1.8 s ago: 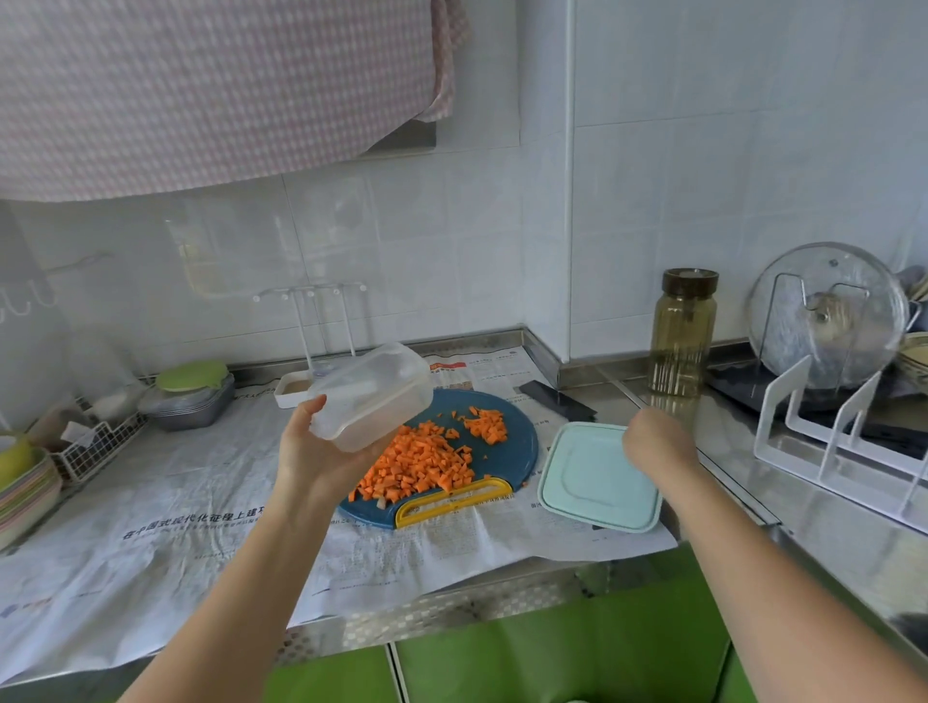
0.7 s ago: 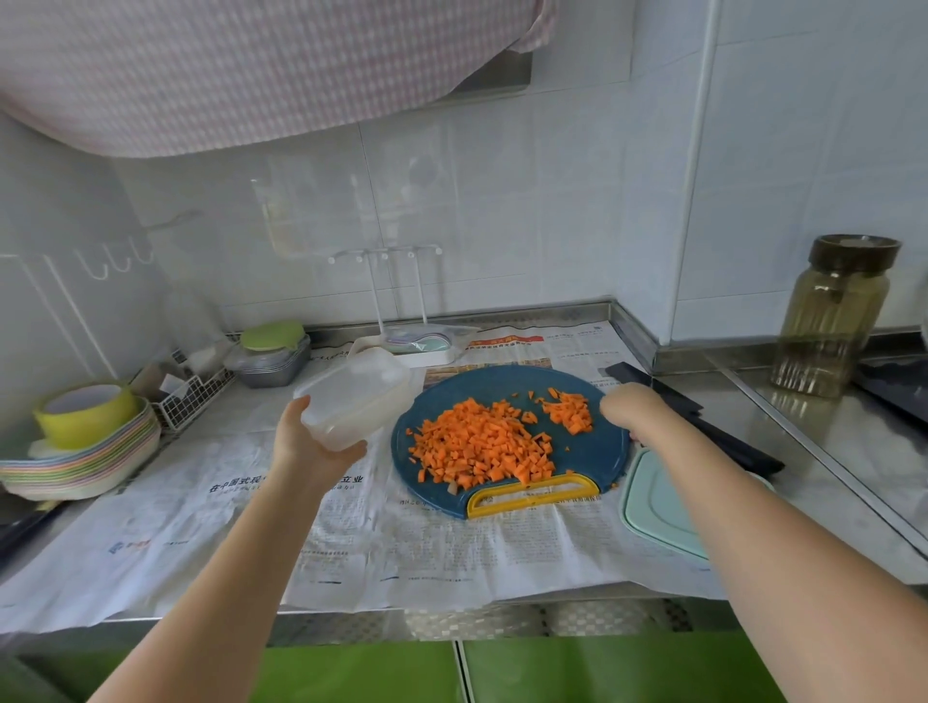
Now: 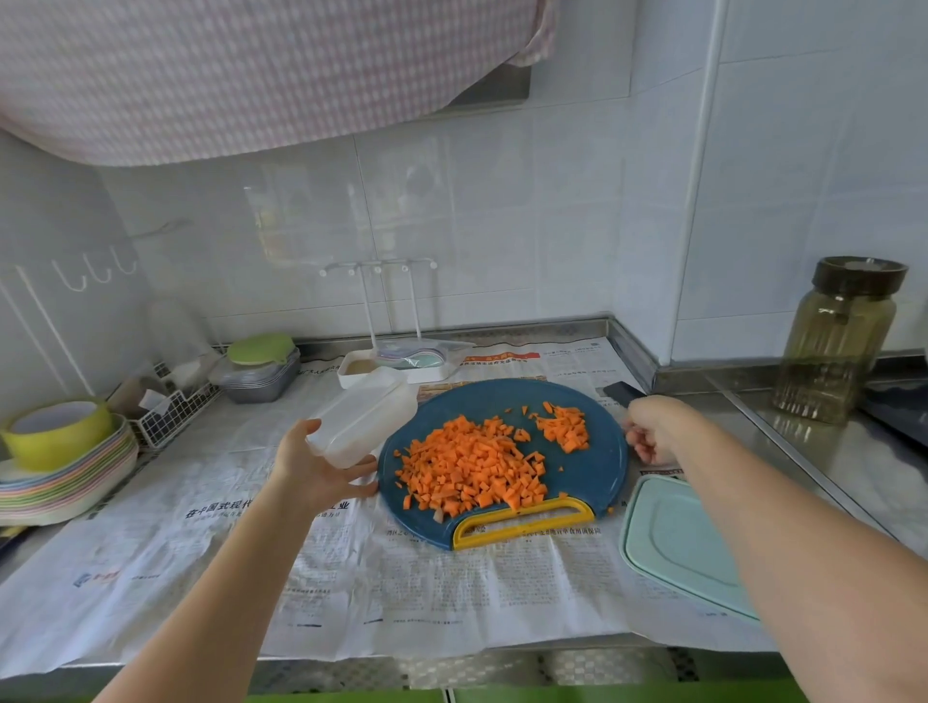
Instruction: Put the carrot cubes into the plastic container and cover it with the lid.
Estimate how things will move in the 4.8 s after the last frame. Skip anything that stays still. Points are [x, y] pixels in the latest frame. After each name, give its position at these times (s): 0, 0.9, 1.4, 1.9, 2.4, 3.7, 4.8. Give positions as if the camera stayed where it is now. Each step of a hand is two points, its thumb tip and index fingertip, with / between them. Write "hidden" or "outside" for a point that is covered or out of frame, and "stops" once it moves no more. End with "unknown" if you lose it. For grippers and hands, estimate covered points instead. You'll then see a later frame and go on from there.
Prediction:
clear plastic container: [362, 416] [299, 399] [413, 481] [411, 499] stops
round blue cutting board with yellow handle: [503, 461] [539, 401] [530, 370] [465, 384] [415, 387] stops
pile of diced carrot cubes: [473, 464] [511, 403] [501, 371] [456, 386] [439, 394] [416, 399] [429, 409]
left hand: [328, 420]/[343, 445] [262, 403]/[264, 410] [378, 463]/[383, 463] [364, 341]/[393, 371] [320, 363]/[345, 372] [319, 385]/[334, 391] [321, 388]/[337, 392]
right hand: [630, 431]/[625, 432] [640, 363]/[631, 375] [634, 332]/[629, 341] [546, 316]/[548, 331] [499, 276]/[497, 290] [395, 398]/[441, 380] [429, 337]/[448, 315]

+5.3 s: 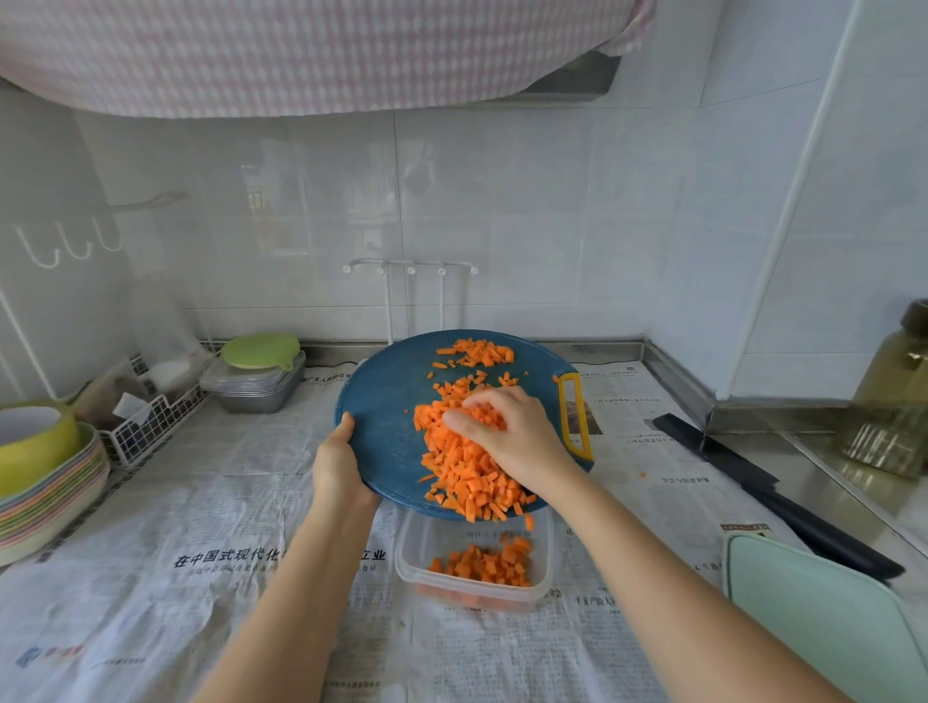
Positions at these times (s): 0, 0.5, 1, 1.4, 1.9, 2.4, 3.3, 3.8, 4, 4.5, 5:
round blue cutting board with yellow handle: [461, 423] [474, 428] [467, 423] [461, 413] [457, 413] [464, 415] [474, 415] [476, 405] [475, 398] [475, 404] [466, 401]
pile of diced carrot cubes: [470, 452] [472, 457] [462, 452] [454, 448] [452, 435] [451, 439] [465, 447] [473, 492] [473, 526] [475, 557] [448, 553]
left hand: [364, 415]/[379, 417] [374, 416]/[393, 418] [371, 412]/[387, 417] [365, 412]/[379, 415] [364, 412]/[379, 414] [363, 407]/[379, 409] [378, 408]/[398, 406] [372, 407]/[400, 405] [370, 405]/[402, 403] [379, 408]/[403, 411] [370, 404]/[387, 406]
right hand: [445, 415]/[456, 407] [464, 427]/[482, 424] [450, 447]/[473, 446] [426, 495]/[453, 475] [510, 346]/[502, 339] [462, 334]/[460, 325] [427, 395]/[419, 390] [406, 457]/[419, 434] [426, 453]/[425, 450] [436, 478]/[438, 480] [439, 527]/[450, 518]

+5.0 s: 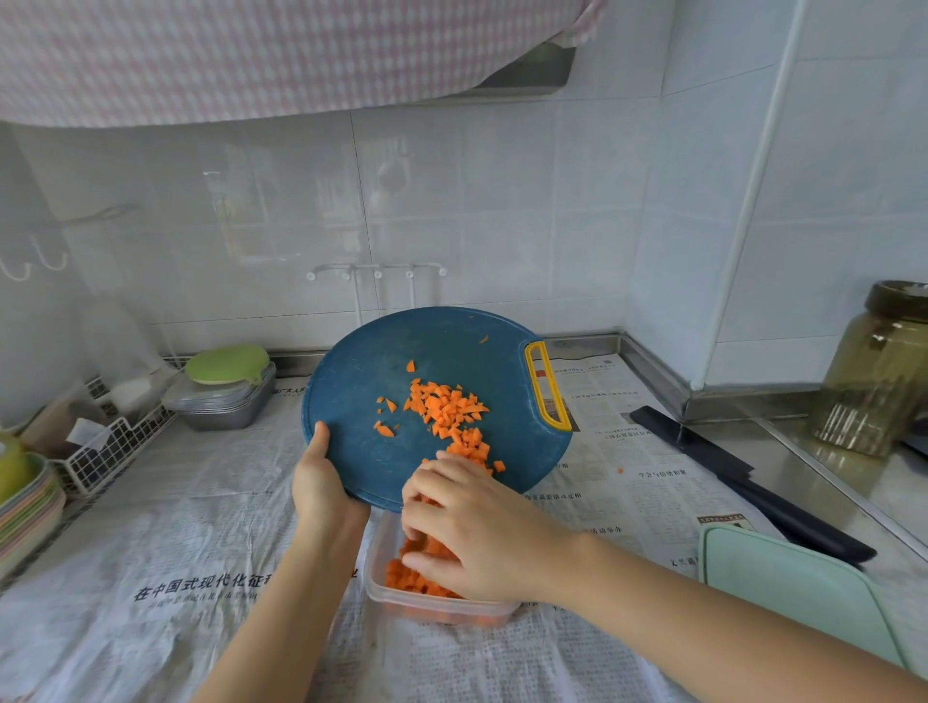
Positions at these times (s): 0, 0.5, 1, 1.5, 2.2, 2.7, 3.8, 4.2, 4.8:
round blue cutting board with yellow handle: [436, 407] [442, 411] [439, 418] [448, 416] [439, 404] [438, 400] [448, 377] [440, 367] [432, 362]
pile of diced carrot cubes: [423, 565] [455, 560] [455, 562] [455, 560] [446, 566] [451, 559] stops
left hand: [337, 417]/[356, 418] [341, 419]/[361, 417] [331, 417]/[365, 414] [338, 419]/[372, 417] [331, 420]/[364, 413] [332, 415]/[363, 407] [363, 401]/[400, 393] [347, 394]/[385, 384] [332, 399]/[369, 385]
right hand: [407, 543]/[420, 532] [464, 353]/[471, 314] [421, 388]/[394, 392] [411, 452]/[394, 431] [405, 527]/[389, 505] [458, 476]/[446, 420] [407, 473]/[379, 459] [440, 508]/[407, 486] [439, 522]/[404, 488]

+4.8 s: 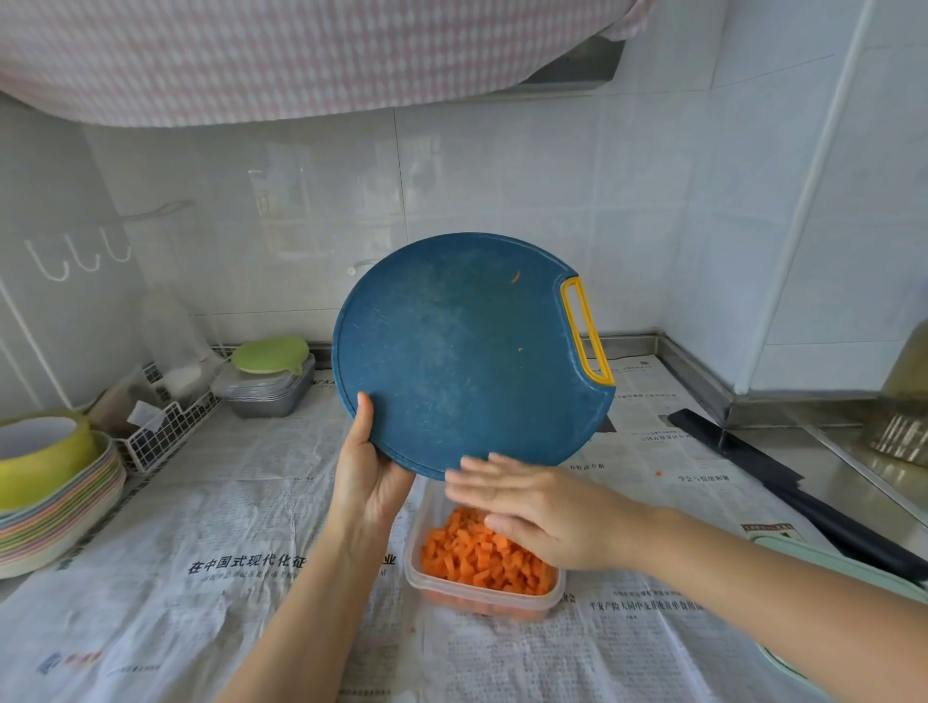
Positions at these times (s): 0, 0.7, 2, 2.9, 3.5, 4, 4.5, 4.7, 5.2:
round blue cutting board with yellow handle: [471, 357] [468, 370] [462, 369] [454, 363] [441, 358] [436, 362] [447, 367] [486, 377] [572, 353]
left hand: [374, 390]/[409, 378] [363, 396]/[386, 381] [354, 395]/[378, 381] [356, 398]/[377, 381] [349, 399]/[370, 382] [350, 399]/[370, 385] [352, 398]/[374, 385] [377, 393]/[404, 387] [406, 485]/[403, 498]
right hand: [479, 514]/[443, 479] [517, 358]/[493, 313] [522, 285]/[541, 284] [519, 358]/[519, 364] [509, 502]/[511, 492] [508, 483]/[478, 481] [563, 360]/[588, 366] [574, 391]/[564, 375] [657, 354]/[658, 342]

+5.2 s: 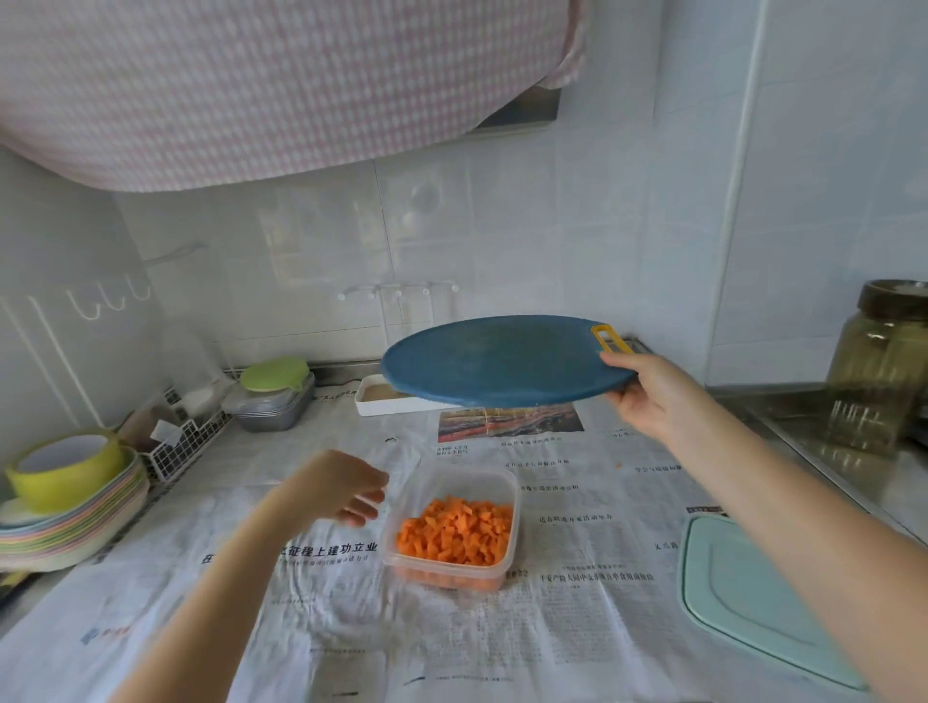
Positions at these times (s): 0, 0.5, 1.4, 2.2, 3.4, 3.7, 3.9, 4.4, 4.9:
clear plastic container: [454, 529] [454, 528] [246, 500] [418, 481] [535, 532] [531, 530] [518, 484] [501, 473] [417, 442]
round blue cutting board with yellow handle: [509, 359] [542, 351] [484, 481] [483, 521] stops
mint green container lid: [757, 596] [757, 596] [757, 596] [757, 596] [733, 455] [679, 433] [680, 410] [678, 423] [673, 525]
pile of diced carrot cubes: [455, 532] [455, 532] [256, 498] [423, 480] [533, 536] [531, 530] [514, 473] [492, 467] [418, 440]
left hand: [383, 481]/[382, 493] [386, 534]/[393, 530] [179, 531]/[181, 533] [353, 496]/[355, 504] [479, 519]/[469, 536] [461, 514]/[459, 551] [456, 487]/[457, 518] [442, 473]/[447, 493] [360, 448]/[364, 477]
right hand: [592, 358]/[593, 346] [634, 355]/[638, 345] [564, 469]/[562, 464] [582, 537]/[602, 545] [718, 386]/[718, 383] [685, 364]/[675, 368] [687, 369]/[681, 375] [681, 380]/[672, 383] [661, 450]/[654, 449]

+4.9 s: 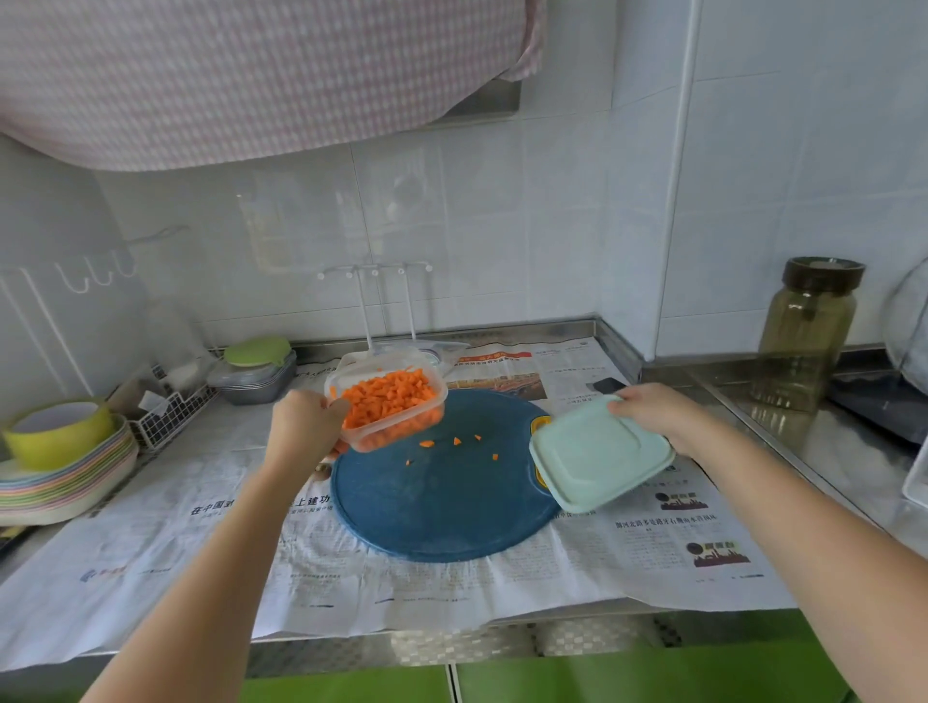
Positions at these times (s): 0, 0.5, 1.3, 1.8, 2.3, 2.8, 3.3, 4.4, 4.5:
clear plastic container: [387, 399] [383, 395] [388, 399] [391, 405] [407, 412] [403, 420] [417, 423] [406, 432] [406, 435]
mint green container lid: [599, 454] [582, 463] stops
pile of diced carrot cubes: [389, 399] [384, 395] [388, 398] [390, 403] [406, 411] [403, 419] [414, 422] [403, 429] [405, 434]
left hand: [336, 406]/[340, 432] [338, 401]/[342, 426] [342, 403]/[349, 428] [340, 408]/[346, 432] [355, 417]/[358, 442] [353, 420]/[355, 446] [362, 424]/[362, 450] [352, 434]/[354, 464] [353, 437]/[353, 468]
right hand: [606, 407]/[602, 408] [434, 455]/[453, 408] [403, 474]/[381, 462] [466, 451]/[461, 450] [464, 464]/[467, 471] [480, 436]/[466, 437] [443, 390]/[459, 389] [505, 492]/[495, 488] [508, 494]/[501, 489]

